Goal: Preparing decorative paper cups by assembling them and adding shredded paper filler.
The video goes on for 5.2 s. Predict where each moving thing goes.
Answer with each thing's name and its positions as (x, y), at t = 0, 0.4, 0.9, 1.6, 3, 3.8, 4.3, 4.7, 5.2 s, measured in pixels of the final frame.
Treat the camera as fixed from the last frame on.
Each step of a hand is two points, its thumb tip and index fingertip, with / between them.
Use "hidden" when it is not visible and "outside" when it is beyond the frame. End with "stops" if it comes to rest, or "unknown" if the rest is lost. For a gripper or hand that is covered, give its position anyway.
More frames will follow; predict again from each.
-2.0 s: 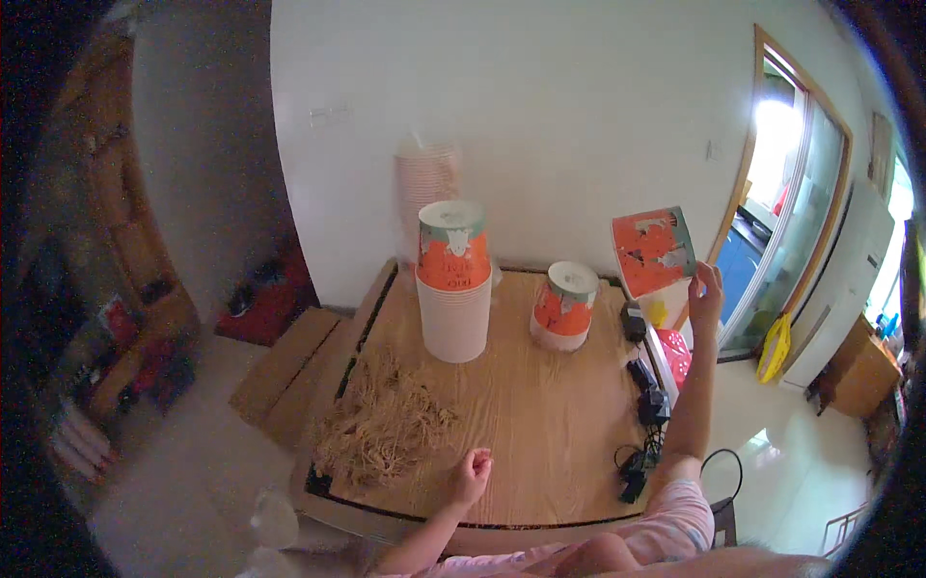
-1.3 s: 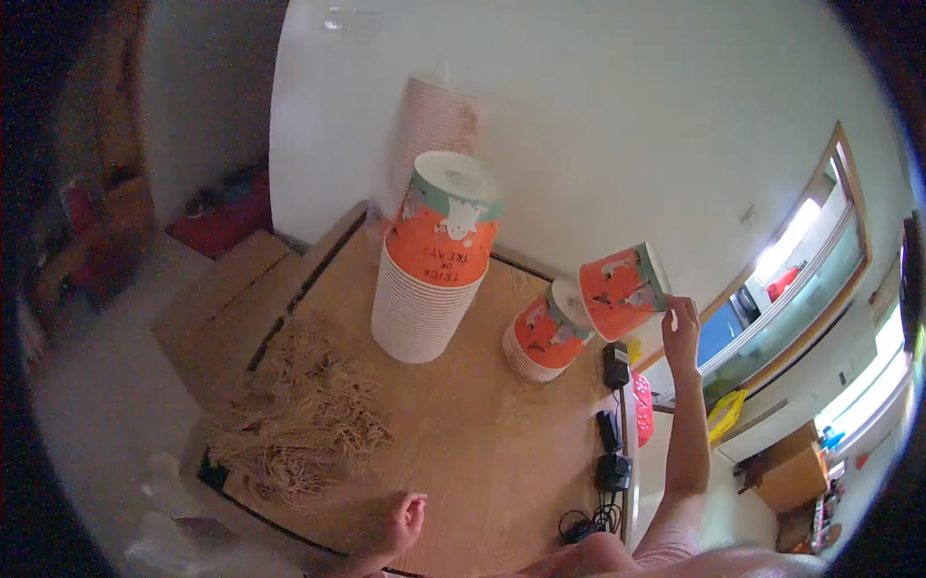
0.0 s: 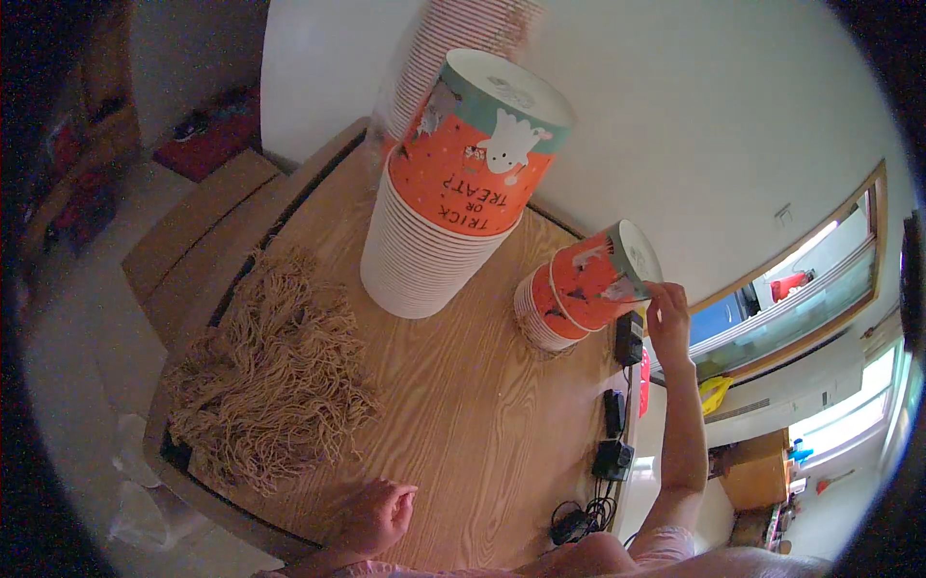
orange Halloween paper cup: (602, 276) (595, 279) (592, 284) (590, 286) (594, 294) stops
orange Halloween paper cup: (477, 146) (477, 146) (477, 146) (477, 146) (477, 146) (483, 133) (536, 213) (469, 478) (428, 539)
left hand: (411, 502)/(411, 493) (411, 505)/(413, 495) (411, 504)/(412, 495) (413, 505)/(415, 496) (387, 174)/(378, 170) (397, 159)/(388, 175) (422, 158)/(425, 154) (374, 445)/(376, 415) (356, 535)/(349, 478)
right hand: (658, 306)/(651, 285) (649, 309)/(641, 287) (642, 316)/(635, 292) (641, 325)/(629, 297) (529, 209)/(518, 208) (528, 192)/(524, 202) (633, 209)/(614, 181) (575, 461)/(559, 470) (510, 554)/(500, 554)

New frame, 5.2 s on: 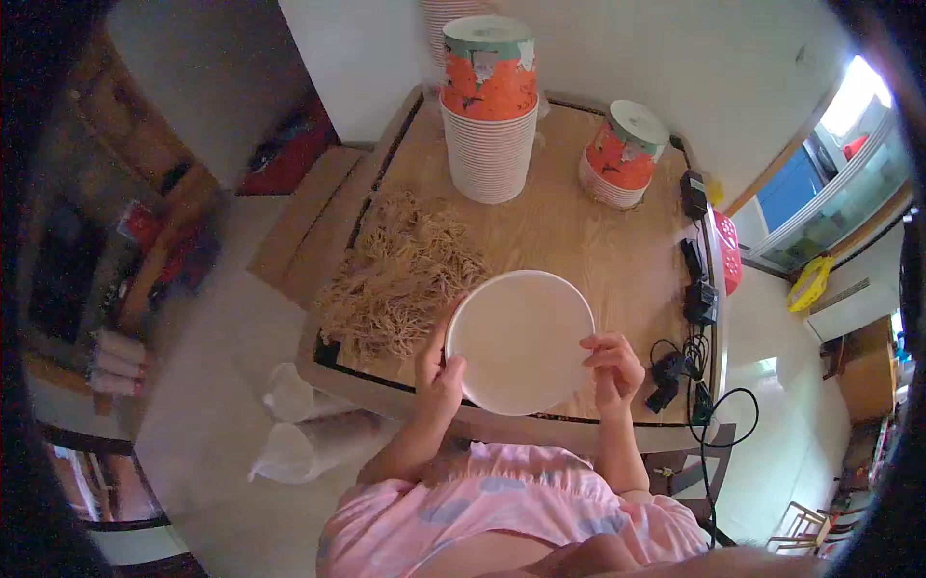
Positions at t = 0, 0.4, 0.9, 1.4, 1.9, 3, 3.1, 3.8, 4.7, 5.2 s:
orange Halloween paper cup: (521, 342) (528, 351) (527, 324) (537, 330) (554, 339) (585, 307) (586, 307) (569, 317) stops
left hand: (467, 360)/(458, 310) (469, 351)/(481, 316) (521, 376)/(520, 366) (533, 382)/(529, 373) (543, 367)/(545, 358) (530, 364)/(526, 354) (528, 364)/(525, 357) (440, 304)/(437, 302) (470, 375)/(466, 372) (503, 400)/(500, 394)
right hand: (596, 361)/(588, 363) (587, 346)/(596, 320) (574, 365)/(558, 345) (575, 374)/(561, 353) (575, 372)/(576, 346) (638, 346)/(639, 327) (643, 341)/(643, 322) (603, 277)/(598, 258) (537, 388)/(523, 381) (504, 397)/(501, 386)

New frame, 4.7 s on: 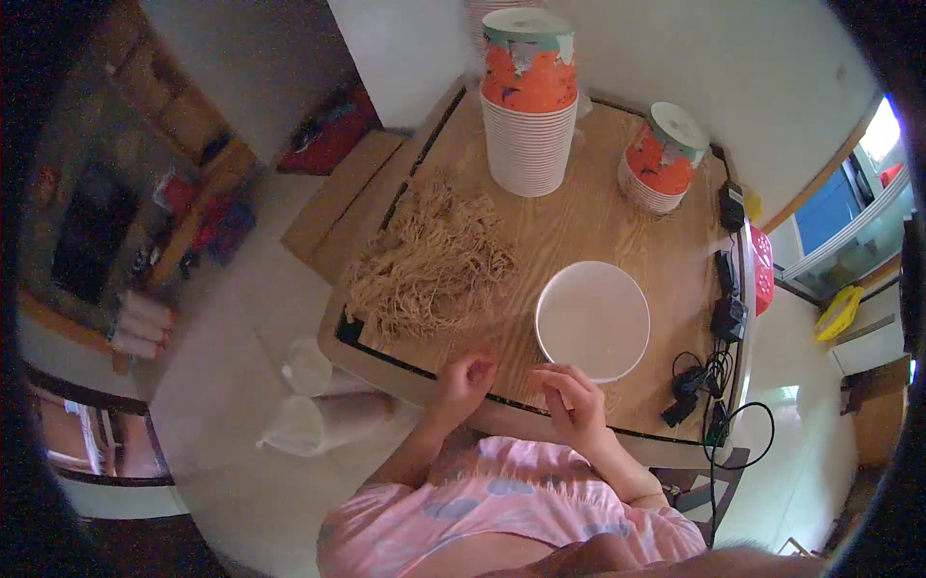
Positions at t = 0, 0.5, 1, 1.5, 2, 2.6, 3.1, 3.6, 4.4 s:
orange Halloween paper cup: (592, 321) (592, 321) (592, 321) (592, 321) (596, 315) (578, 356) stops
piece of brown twine: hidden (516, 387) (510, 392) (715, 358) (763, 372) (635, 341) (577, 330) (561, 340) (572, 336)
left hand: (488, 367)/(485, 363) (518, 395)/(515, 389) (511, 397)/(512, 389) (515, 384)/(517, 380) (597, 263)/(600, 246) (532, 327)/(541, 302) (562, 338)/(569, 322) (554, 346)/(560, 331) (568, 332)/(562, 336)
right hand: (553, 387)/(539, 378) (519, 393)/(517, 381) (533, 399)/(527, 396) (716, 373)/(722, 360) (762, 379)/(766, 373) (650, 337)/(651, 337) (579, 338)/(582, 338) (566, 344)/(568, 342) (577, 343)/(579, 337)

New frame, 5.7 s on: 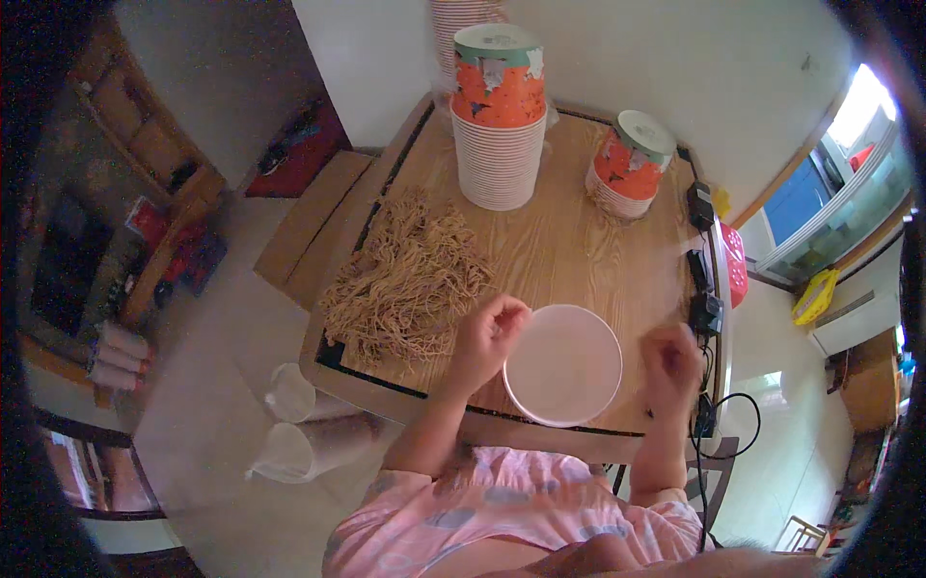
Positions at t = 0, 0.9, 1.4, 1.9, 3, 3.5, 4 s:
orange Halloween paper cup: (561, 364) (573, 399) (580, 404) stops
left hand: (529, 320)/(528, 317) (536, 369)/(551, 345) (557, 399)/(569, 368) (560, 404)/(570, 370) (556, 400)/(571, 383) (555, 389)/(559, 379) (565, 399)/(574, 378)
right hand: (637, 350)/(642, 349) (562, 378)/(561, 374) (571, 389)/(561, 376) (573, 397)/(566, 382) (570, 396)/(562, 390) stops

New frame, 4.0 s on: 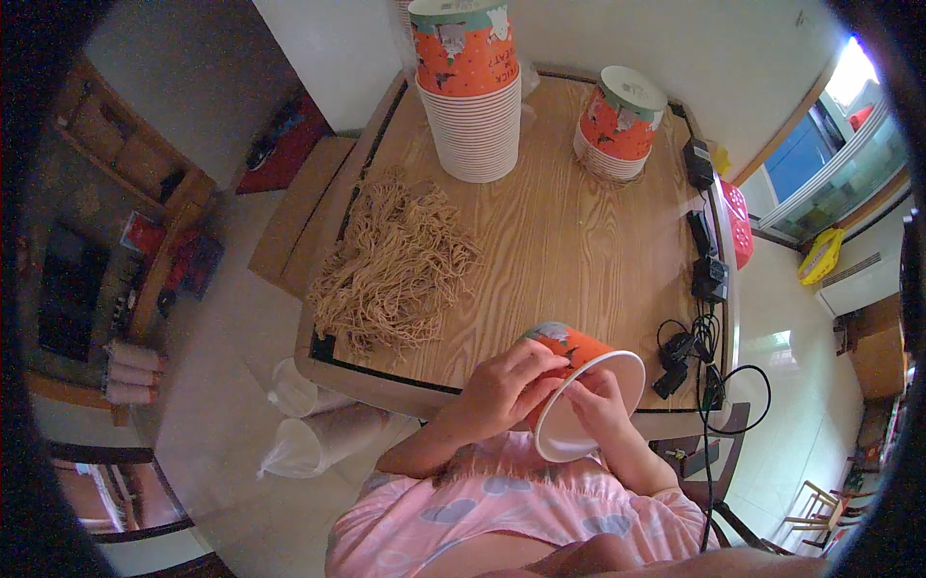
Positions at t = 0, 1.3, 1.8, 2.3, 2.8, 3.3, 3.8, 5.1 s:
left hand: (556, 384)/(563, 362) (554, 384)/(563, 368) (553, 384)/(560, 372) (549, 378)/(550, 368) (563, 401)/(561, 362) (559, 399)/(566, 359) (535, 358)/(544, 334) (546, 376)/(563, 355)
right hand: (564, 382)/(556, 378) (565, 382)/(559, 378) (566, 382)/(559, 379) (563, 384)/(559, 380) (565, 382)/(563, 368) (560, 381)/(558, 368) (567, 360)/(561, 360) (562, 369)/(558, 370)

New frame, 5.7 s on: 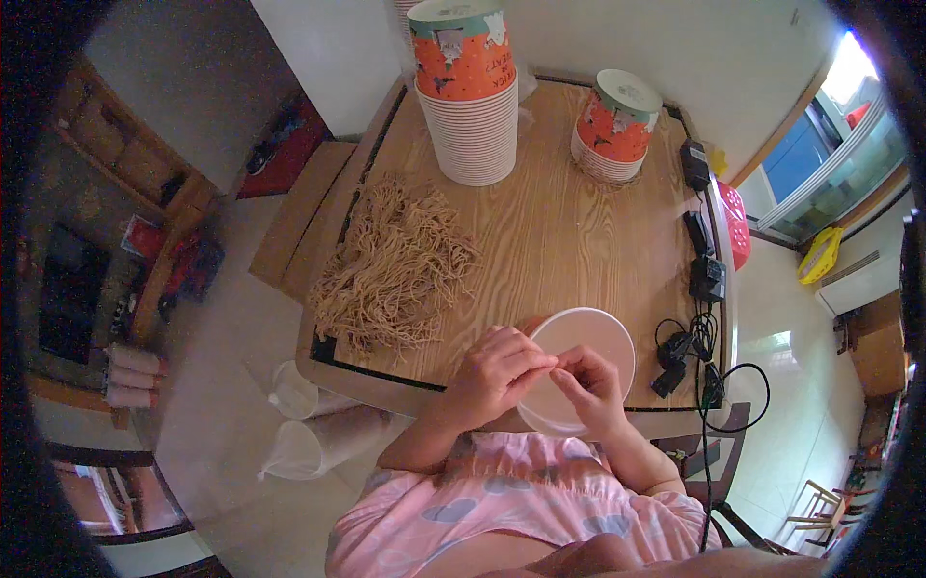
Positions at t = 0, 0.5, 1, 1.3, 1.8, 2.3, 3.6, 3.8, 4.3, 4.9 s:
orange Halloween paper cup: (574, 370) (572, 371) (564, 383) (573, 396) (573, 389) stops
piece of brown twine: (556, 364) (559, 364) (585, 374) (550, 372) (542, 363) (542, 357) (538, 351) (538, 352) (540, 358) (544, 359)
left hand: (544, 373)/(551, 360) (546, 370)/(547, 361) (532, 358)/(531, 335) (540, 380)/(550, 356) (532, 362)/(534, 352) (534, 361)/(528, 355) (534, 356)/(530, 351) (535, 359)/(531, 354) (538, 362)/(533, 356) (531, 359)/(540, 337)
right hand: (554, 374)/(555, 371) (556, 370)/(565, 366) (566, 369)/(572, 367) (560, 377)/(563, 370) (556, 365)/(553, 361) (553, 360)/(547, 356) (547, 349)/(538, 348) (547, 347)/(537, 347) (548, 349)/(538, 349) (555, 358)/(546, 360)

